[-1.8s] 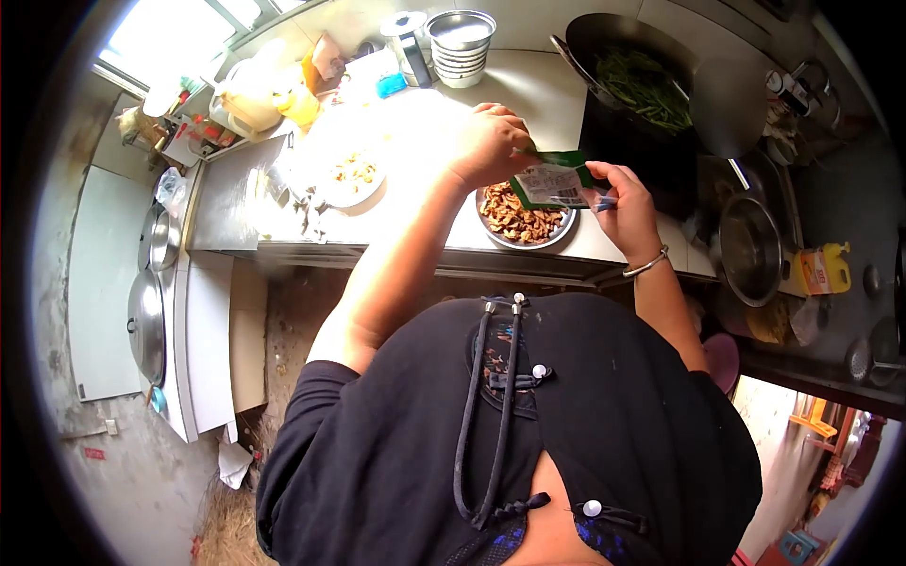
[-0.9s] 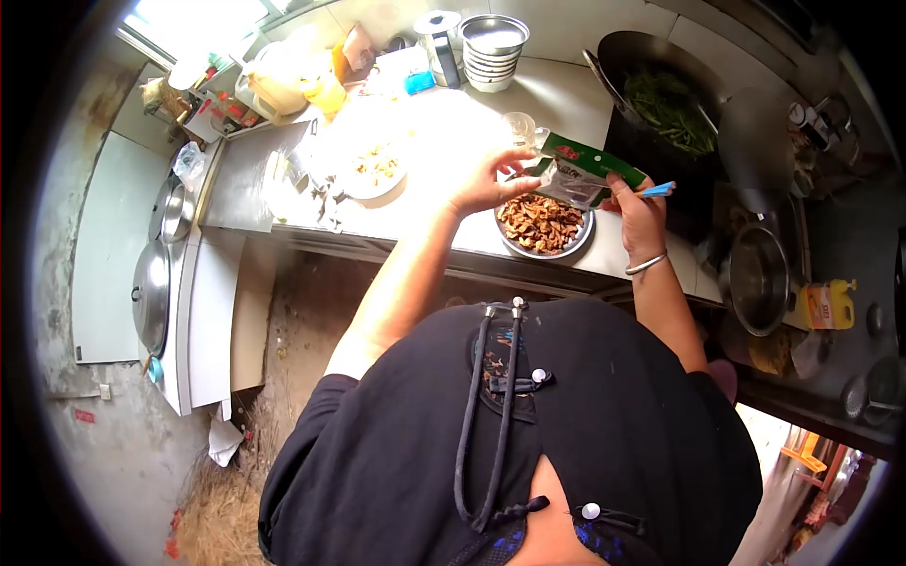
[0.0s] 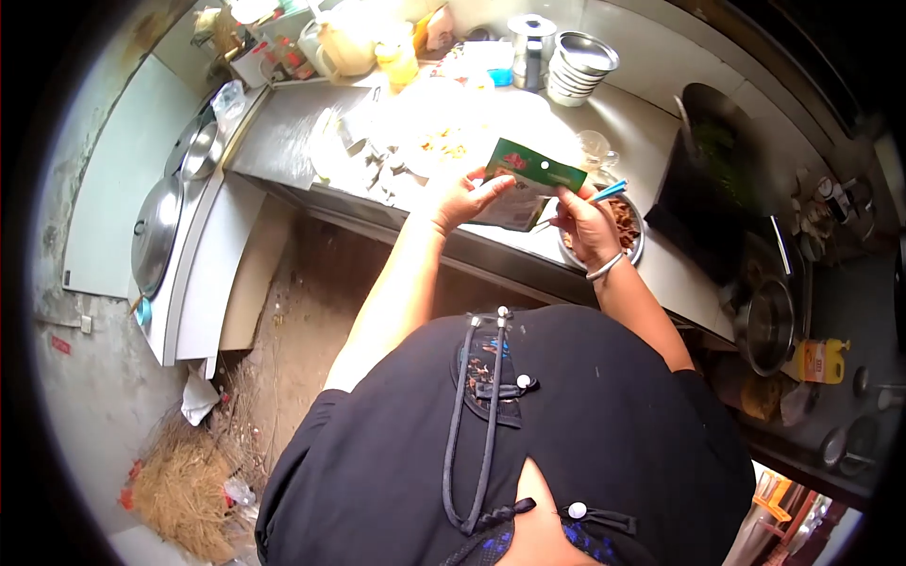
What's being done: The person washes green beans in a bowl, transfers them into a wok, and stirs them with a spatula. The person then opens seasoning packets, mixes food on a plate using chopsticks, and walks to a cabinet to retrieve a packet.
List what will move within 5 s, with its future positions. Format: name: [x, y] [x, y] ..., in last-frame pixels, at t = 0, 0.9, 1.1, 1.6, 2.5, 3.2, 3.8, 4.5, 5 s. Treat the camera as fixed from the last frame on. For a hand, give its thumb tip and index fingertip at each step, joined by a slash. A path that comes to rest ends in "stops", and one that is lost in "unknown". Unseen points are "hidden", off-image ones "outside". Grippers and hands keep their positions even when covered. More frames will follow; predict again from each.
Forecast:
green seasoning packet: [524, 185] [377, 179] [369, 183] [381, 90] outside [422, 29] stops
pair of blue-tipped chopsticks: [583, 207] [392, 179] [396, 166] [424, 61] outside [447, 1] [494, 45] [500, 53] [466, 41]
orange-brown packet: [432, 31] [432, 31] [432, 31] [432, 31] [432, 31] [429, 29] [462, 47] [466, 51] [436, 36]
left hand: [507, 180]/[503, 171] [343, 185]/[345, 181] [327, 190]/[330, 174] [315, 195]/[316, 184] [294, 260]/[293, 260] [306, 263]/[306, 265] [309, 252]/[308, 254] [313, 246]/[311, 248] [316, 248]/[314, 250]
right hand: [561, 187]/[553, 183] [374, 176]/[383, 150] [369, 172]/[371, 164] [394, 67]/[397, 62] outside outside [491, 28]/[496, 38] [504, 38]/[505, 39] [451, 29]/[457, 34]

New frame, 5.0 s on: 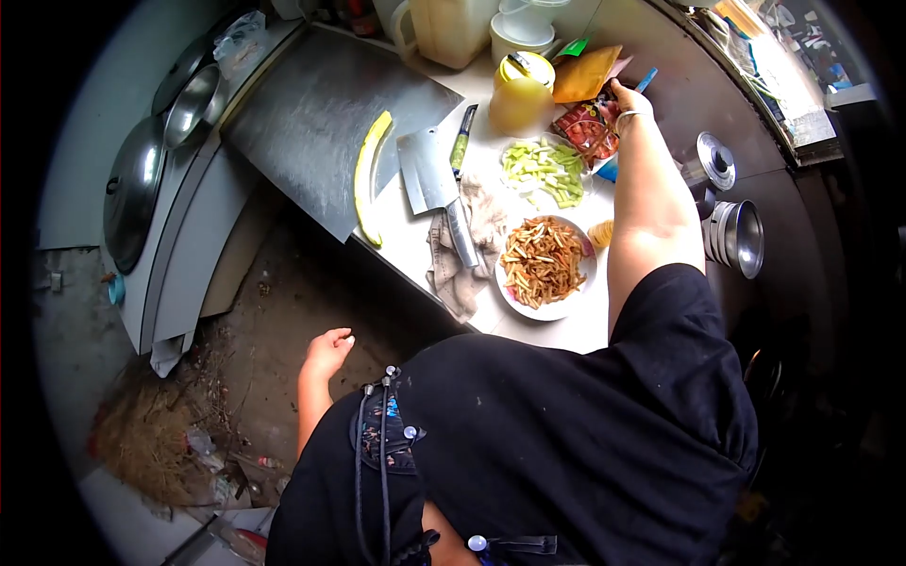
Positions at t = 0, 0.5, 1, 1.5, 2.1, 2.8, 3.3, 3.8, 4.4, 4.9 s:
pair of blue-tipped chopsticks: [623, 108] [616, 133] [623, 125] [664, 128] [592, 416] [751, 493] [768, 464] [804, 467] [800, 475] [799, 461]
black and red seasoning pouch: [592, 125] [592, 123] [600, 117] [672, 109] [581, 424] [718, 455] [720, 432] [725, 425] [718, 417] [719, 415]
long metal spatula: hidden hidden hidden hidden hidden [760, 519] [781, 446] [802, 444] [790, 446] [793, 432]
green beans: hidden hidden hidden hidden hidden hidden [766, 423] [766, 423] [777, 429] [793, 424]
left hand: [352, 339]/[345, 330] [358, 335]/[352, 326] [359, 329]/[353, 319] [356, 319]/[352, 303] [516, 382]/[519, 334] [682, 429]/[684, 424] [685, 425]/[691, 417] [690, 418]/[694, 411] [684, 416]/[686, 409] [684, 413]/[684, 405]
right hand: [613, 79]/[616, 90] [622, 132]/[617, 133] [621, 110]/[622, 111] [666, 94]/[665, 100] [575, 403]/[568, 395] [748, 496]/[747, 485] [765, 465]/[769, 466] [787, 479]/[793, 476] [787, 492]/[794, 482] [792, 466]/[801, 453]

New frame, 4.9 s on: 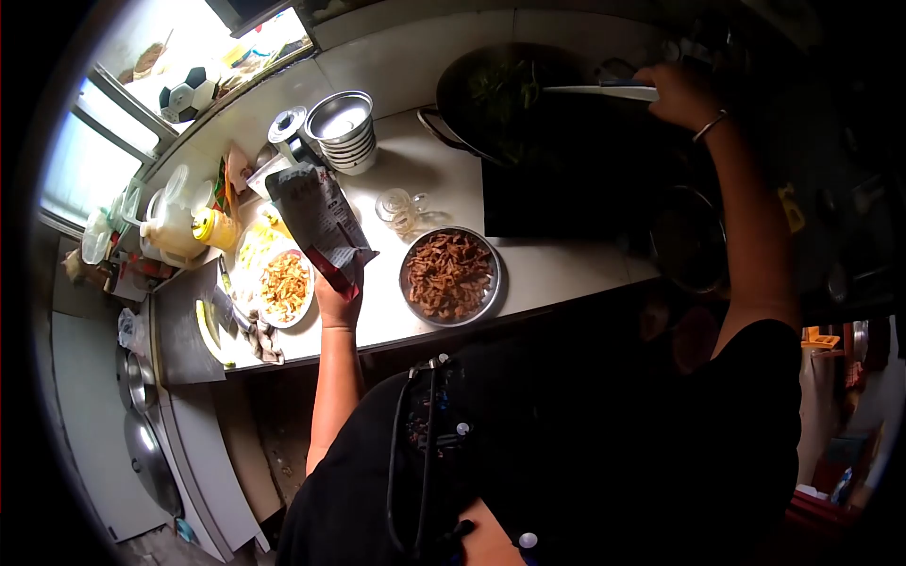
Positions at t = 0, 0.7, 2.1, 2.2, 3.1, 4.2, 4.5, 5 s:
pair of blue-tipped chopsticks: [651, 88] [662, 99] [617, 242] [590, 254] [542, 357] [548, 342] [534, 330] [426, 266]
black and red seasoning pouch: [321, 226] [344, 214] [404, 272] [413, 283] [380, 280] [373, 266] [375, 275] [389, 293]
long metal spatula: [573, 89] [605, 89] [634, 151] stops
green beans: [504, 91] [528, 125] hidden hidden hidden hidden hidden hidden
left hand: [357, 256]/[352, 252] [382, 252]/[372, 238] [392, 330]/[398, 311] [394, 337]/[401, 318] [356, 331]/[359, 317] [349, 315]/[353, 301] [351, 325]/[354, 312] [360, 350]/[368, 318]
right hand: [656, 101]/[637, 80] [664, 116]/[658, 105] [570, 231]/[556, 227] [555, 247]/[540, 246] [518, 350]/[513, 344] [526, 340]/[520, 336] [511, 330]/[506, 327] [418, 286]/[418, 263]

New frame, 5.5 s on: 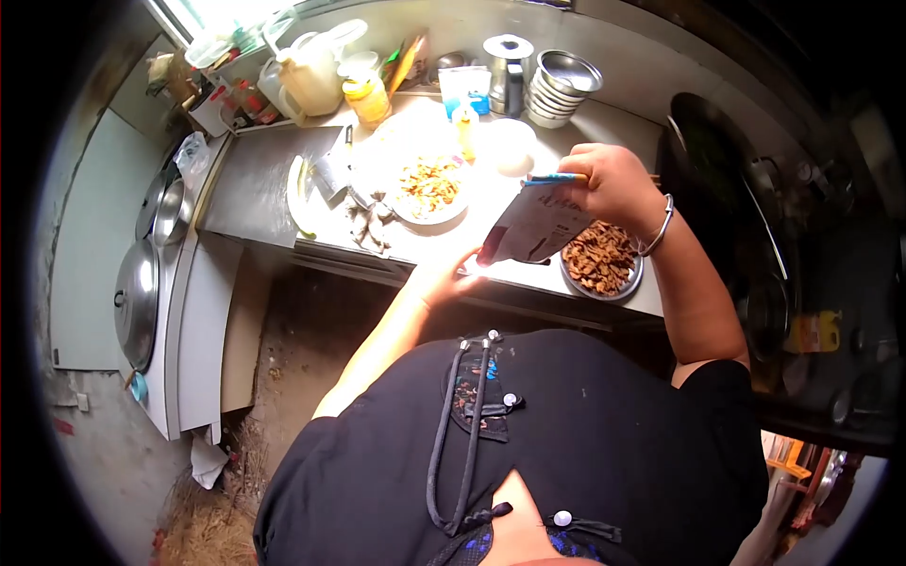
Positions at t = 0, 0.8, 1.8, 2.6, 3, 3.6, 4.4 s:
pair of blue-tipped chopsticks: [573, 178] [441, 11] [409, 39] [667, 247] [650, 298] [625, 267] [660, 268]
black and red seasoning pouch: [541, 222] [441, 60] [409, 83] stops
left hand: [475, 271]/[481, 241] [338, 360]/[334, 353] [342, 370]/[340, 367] [380, 324]/[380, 316] [408, 328]/[406, 316] [452, 356]/[446, 341] [549, 308]/[546, 278]
right hand: [568, 188]/[561, 176] [424, 30]/[436, 27] [403, 48]/[408, 47] [668, 226]/[661, 228] [658, 286]/[652, 285] [621, 260]/[616, 259] [661, 257]/[654, 258]

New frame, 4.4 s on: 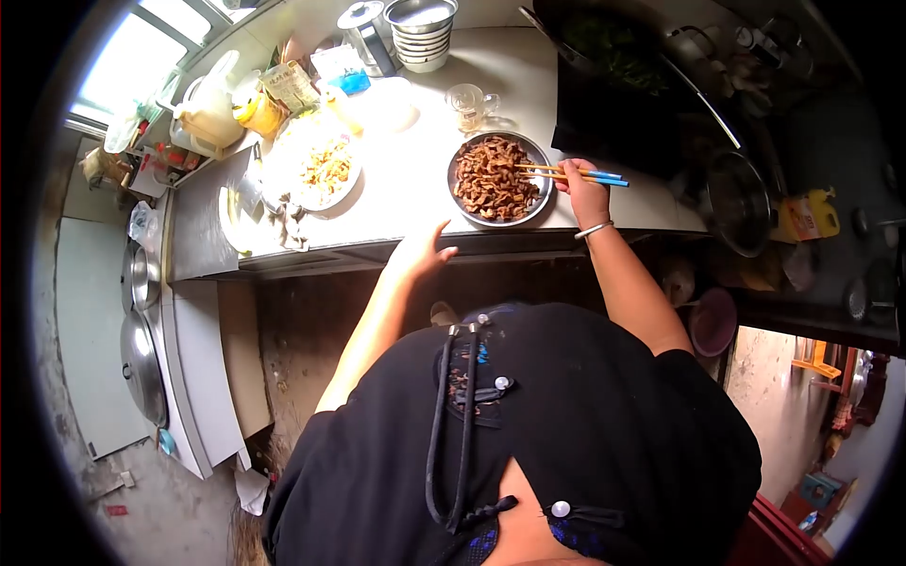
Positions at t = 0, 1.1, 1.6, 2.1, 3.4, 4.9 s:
pair of blue-tipped chopsticks: [571, 174] [549, 186] [546, 165] [528, 180] [531, 196] [520, 176]
left hand: [452, 252]/[444, 221] [476, 255]/[467, 217] stops
right hand: [567, 161]/[561, 165] [540, 179]/[539, 181] [536, 158]/[537, 161] [519, 177]/[517, 177] [520, 192]/[519, 192] [509, 169]/[509, 171]

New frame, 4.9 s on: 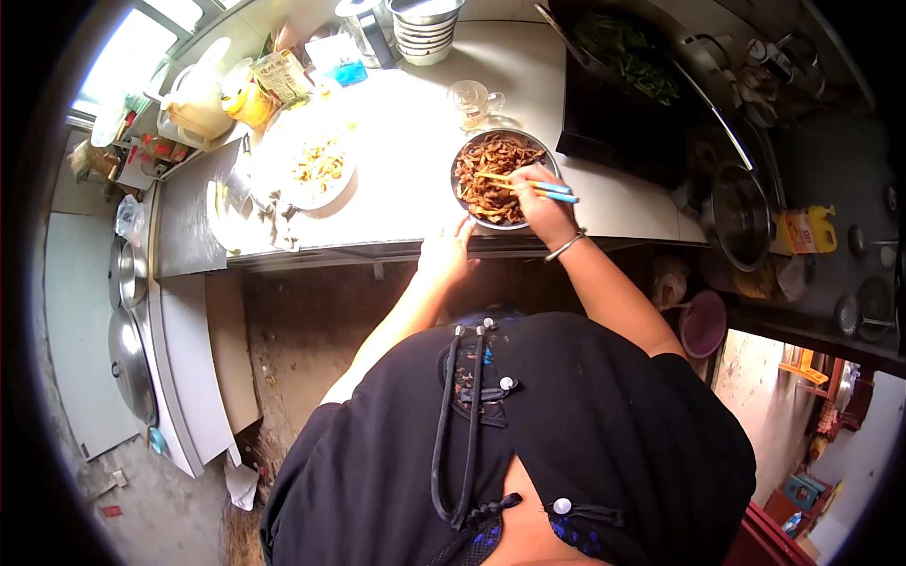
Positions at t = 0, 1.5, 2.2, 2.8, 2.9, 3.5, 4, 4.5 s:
pair of blue-tipped chopsticks: [528, 185] [547, 175] [566, 183] [590, 189] [584, 199] [580, 158] [577, 184] [586, 223]
right hand: [517, 178]/[516, 180] [540, 169]/[538, 171] [558, 172]/[554, 178] [583, 176]/[578, 181] [577, 184]/[572, 190] [572, 144]/[568, 149] [573, 181]/[574, 183] [564, 198]/[564, 206]

